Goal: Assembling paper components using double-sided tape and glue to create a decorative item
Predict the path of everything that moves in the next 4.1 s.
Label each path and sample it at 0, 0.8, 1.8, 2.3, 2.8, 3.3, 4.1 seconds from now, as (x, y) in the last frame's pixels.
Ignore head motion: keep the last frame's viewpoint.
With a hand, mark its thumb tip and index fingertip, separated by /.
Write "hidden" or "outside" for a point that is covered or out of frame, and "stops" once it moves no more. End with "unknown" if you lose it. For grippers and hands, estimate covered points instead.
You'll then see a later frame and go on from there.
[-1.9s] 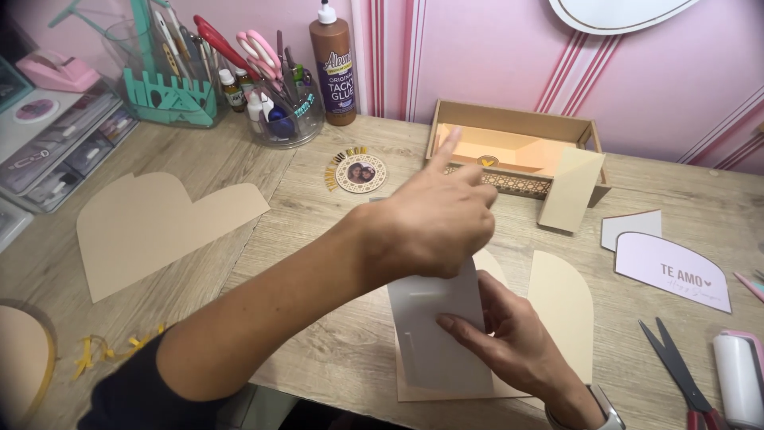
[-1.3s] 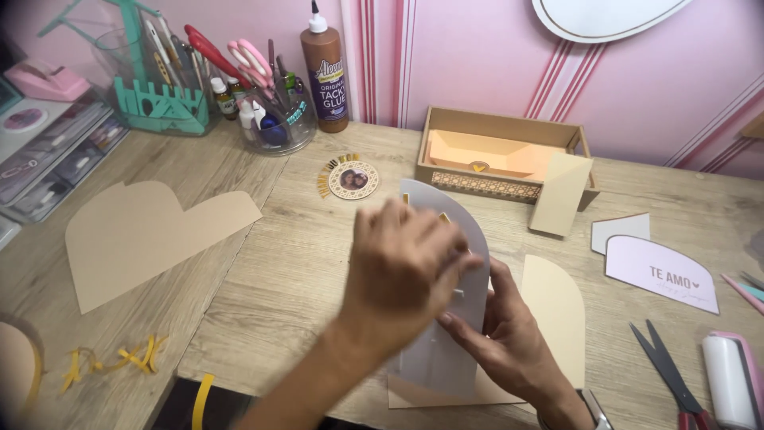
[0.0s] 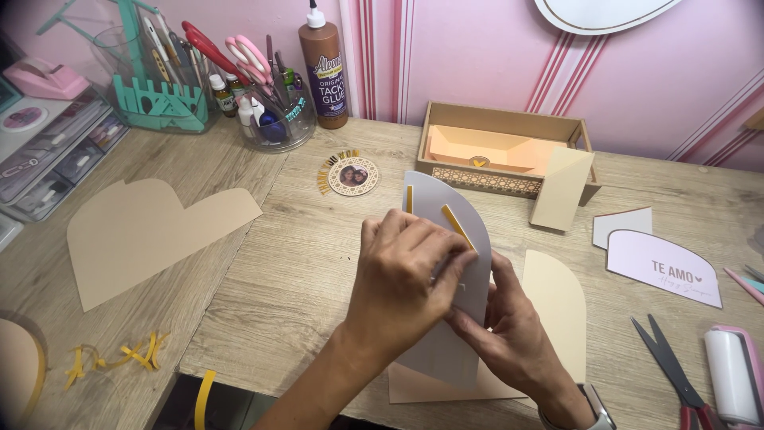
white plaid half-arch paper panel: (460, 287) (440, 305) (440, 304) (440, 290) stops
yellow tape backing strip: (409, 201) (409, 201) (409, 201) (409, 201) (409, 201) (409, 201) (399, 224)
left hand: (471, 251)/(460, 256) (468, 244)/(471, 253) (472, 239)/(477, 256) (263, 194)/(252, 166) (220, 272)/(230, 257) (381, 248)/(396, 245) (392, 247)/(395, 229)
right hand: (446, 313)/(462, 252) (444, 320)/(457, 282) (448, 319)/(454, 267) (450, 313)/(454, 254) stops

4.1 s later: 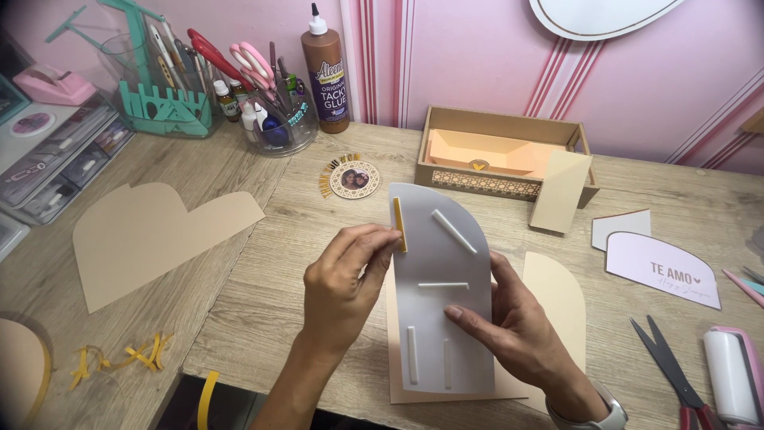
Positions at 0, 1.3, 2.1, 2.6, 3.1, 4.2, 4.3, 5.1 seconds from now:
yellow tape backing strip: (400, 225) (401, 221) (403, 216) (401, 217) (403, 216) (400, 219) (401, 218) (409, 210)

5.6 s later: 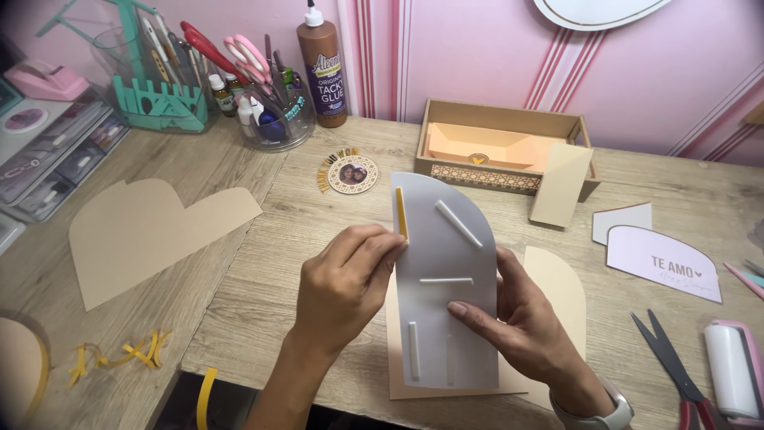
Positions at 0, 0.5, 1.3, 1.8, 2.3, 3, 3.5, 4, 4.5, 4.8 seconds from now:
white plaid half-arch paper panel: (446, 283) (454, 283) (501, 263) (436, 276) (452, 285) (520, 272) (432, 303) stops
tan arched card base: (506, 380) (506, 380) (506, 380) (506, 380) (506, 380) (437, 310) (472, 272) stops
yellow tape backing strip: (401, 214) (98, 277) (201, 285) stops
left hand: (398, 244)/(398, 238) (82, 304)/(82, 294) (523, 404)/(426, 262) (370, 345)/(481, 306) (377, 352)/(469, 307) (397, 354)/(392, 292) (379, 339)/(375, 276) (387, 370)/(369, 271) stops
right hand: (456, 306)/(459, 251) (470, 301)/(476, 242) (520, 302)/(532, 261) (528, 296)/(524, 286) (493, 312)/(491, 324) (551, 284)/(546, 290) (459, 302)/(461, 318) (452, 302)/(456, 320) stops

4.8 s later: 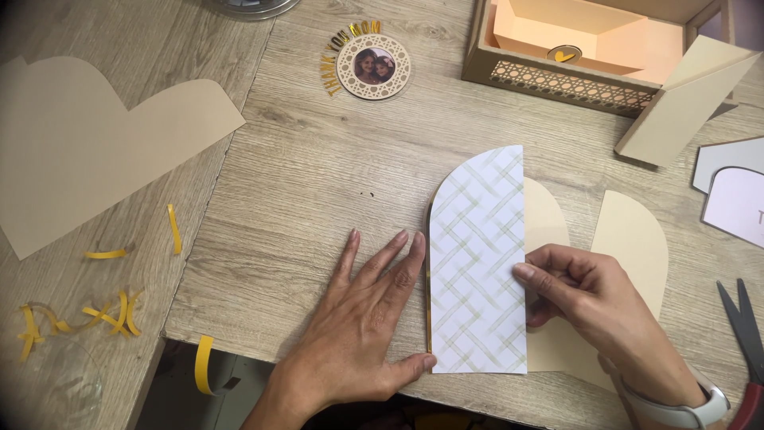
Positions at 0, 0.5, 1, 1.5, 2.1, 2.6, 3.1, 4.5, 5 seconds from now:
right hand: (517, 270)/(515, 287) (515, 271)/(513, 286) (513, 271)/(512, 284) (513, 268)/(510, 284) (512, 269)/(511, 283) (512, 270)/(509, 282) (512, 271)/(509, 283) (509, 270)/(522, 287) (510, 271)/(534, 283)

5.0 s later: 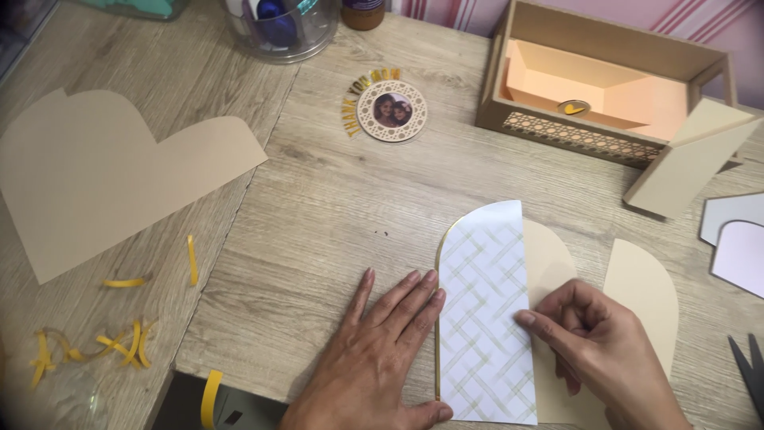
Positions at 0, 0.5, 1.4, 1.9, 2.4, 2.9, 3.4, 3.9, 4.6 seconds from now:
white plaid half-arch paper panel: (483, 315) (485, 315) (483, 315) (482, 318) (478, 315) (479, 320) (488, 310) (488, 310) (506, 307)
tan arched card base: (548, 263) (548, 263) (548, 263) (548, 263) (548, 263) (548, 263) (546, 310) (558, 307) (598, 342)
cream half-arch paper panel: (643, 301) (643, 301) (643, 301) (643, 301) (643, 301) (643, 301) (643, 301) (649, 347) (666, 347)
left hand: (445, 414)/(444, 294) (448, 411)/(447, 296) (451, 391)/(461, 251) (439, 408)/(463, 250) (450, 397)/(466, 243) (437, 407)/(465, 244) outside/(596, 400) outside/(605, 402) (554, 408)/(556, 349)
right hand: (519, 317)/(544, 331) (472, 318)/(489, 227) (507, 392)/(501, 313) (520, 408)/(499, 318) (487, 325)/(507, 238) outside/(501, 355) (690, 416)/(747, 359) (716, 385)/(753, 339) (708, 376)/(762, 329)

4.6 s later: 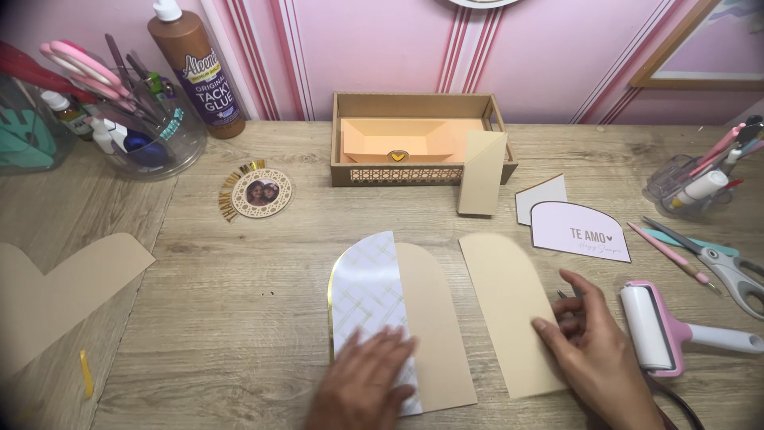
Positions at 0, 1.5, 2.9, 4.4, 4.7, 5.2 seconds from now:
tan arched card base: (434, 322) (422, 293) stops
small folded tan paper pocket: (481, 173) (438, 347) (433, 358) (458, 347) (423, 368) (372, 360)
left hand: (414, 388)/(411, 341) (417, 402)/(412, 352) (402, 401)/(420, 389) outside/(412, 334) (464, 412)/(399, 323) (383, 398)/(386, 331)
right hand: (540, 324)/(562, 276) (457, 408)/(456, 340) (461, 404)/(449, 381) (479, 400)/(492, 373) outside/(487, 399) (719, 211)/(752, 209)

